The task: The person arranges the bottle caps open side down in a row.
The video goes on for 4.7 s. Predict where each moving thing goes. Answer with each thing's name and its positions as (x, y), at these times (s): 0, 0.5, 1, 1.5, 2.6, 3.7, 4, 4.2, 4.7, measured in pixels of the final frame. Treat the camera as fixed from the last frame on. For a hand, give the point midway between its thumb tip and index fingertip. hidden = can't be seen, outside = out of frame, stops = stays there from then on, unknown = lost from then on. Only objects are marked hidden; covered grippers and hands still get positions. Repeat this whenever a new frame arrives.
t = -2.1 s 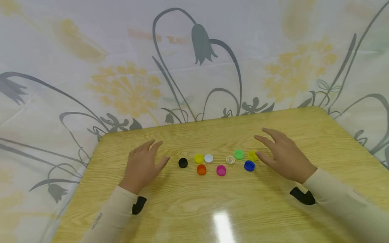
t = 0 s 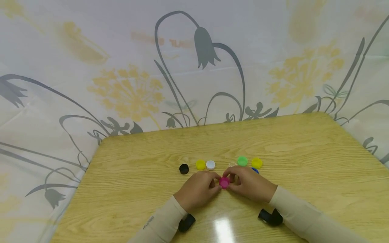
pink bottle cap: (224, 182) (224, 184) (224, 184) (223, 174) (222, 172) stops
left hand: (224, 183) (223, 184) (223, 184) (223, 171) (222, 171) (222, 172) (222, 171) (222, 170) (223, 168)
right hand: (225, 182) (225, 184) (225, 185) (224, 175) (225, 169) stops

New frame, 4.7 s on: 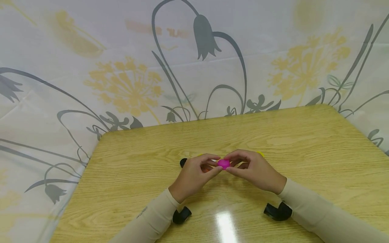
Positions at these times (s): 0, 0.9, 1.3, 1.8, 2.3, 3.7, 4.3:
pink bottle cap: (224, 164) (220, 165) (210, 170) (191, 174) (179, 178) (176, 191) (176, 191)
left hand: (224, 163) (222, 167) (213, 172) (194, 175) (182, 178) (177, 192) (176, 192)
right hand: (225, 165) (222, 167) (212, 171) (193, 174) (181, 178) (181, 191) (181, 191)

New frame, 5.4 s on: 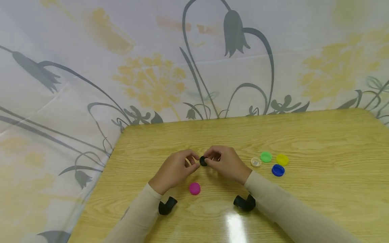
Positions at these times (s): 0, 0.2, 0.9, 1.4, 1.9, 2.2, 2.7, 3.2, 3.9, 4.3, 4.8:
black bottle cap: (204, 161) (204, 161) (204, 161) (204, 161) (203, 164) (203, 164) (203, 160) (203, 153) (203, 151) stops
left hand: (201, 163) (203, 161) (201, 156) (203, 159) (203, 164) (204, 165) (204, 160) (204, 155) (203, 149) stops
right hand: (206, 159) (206, 156) (207, 156) (206, 158) (206, 162) (206, 162) (206, 158) (205, 152) stops

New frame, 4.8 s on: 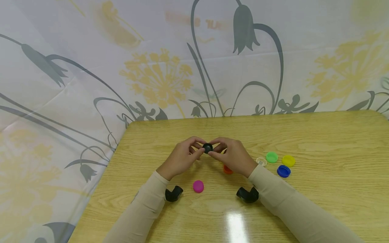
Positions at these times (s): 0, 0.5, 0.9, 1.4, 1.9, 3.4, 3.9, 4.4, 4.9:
black bottle cap: (207, 148) (207, 147) (207, 147) (207, 148) (208, 148) (209, 158) (212, 168) (212, 177) (211, 182)
left hand: (208, 147) (207, 146) (207, 149) (207, 150) (208, 151) (210, 158) (212, 170) (211, 179) (209, 184)
right hand: (210, 149) (210, 146) (210, 145) (211, 147) (211, 148) (211, 159) (214, 169) (213, 178) (213, 184)

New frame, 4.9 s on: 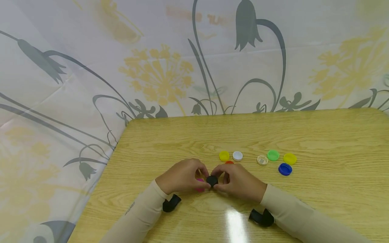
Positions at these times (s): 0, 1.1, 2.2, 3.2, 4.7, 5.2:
left hand: (210, 183) (210, 187) (210, 187) (214, 176) (226, 167) (227, 169)
right hand: (214, 182) (213, 185) (214, 186) (221, 180) (234, 167) (233, 168)

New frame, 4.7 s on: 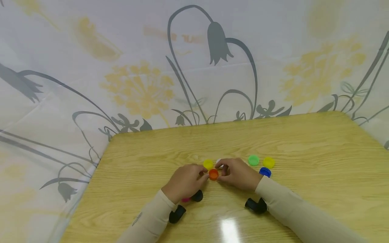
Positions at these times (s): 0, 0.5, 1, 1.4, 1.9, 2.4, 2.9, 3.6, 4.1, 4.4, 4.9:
orange bottle cap: (213, 174) (213, 174) (214, 175) (214, 174) (211, 165) (210, 164) (210, 162) (210, 162) (211, 163) (212, 165) (213, 168)
left hand: (210, 174) (211, 176) (212, 176) (211, 175) (209, 164) (209, 163) (210, 161) (211, 160) (213, 166) stops
right hand: (217, 173) (217, 175) (216, 175) (215, 174) (212, 166) (211, 165) (212, 163) (214, 159) (214, 162) (214, 164) (215, 170)

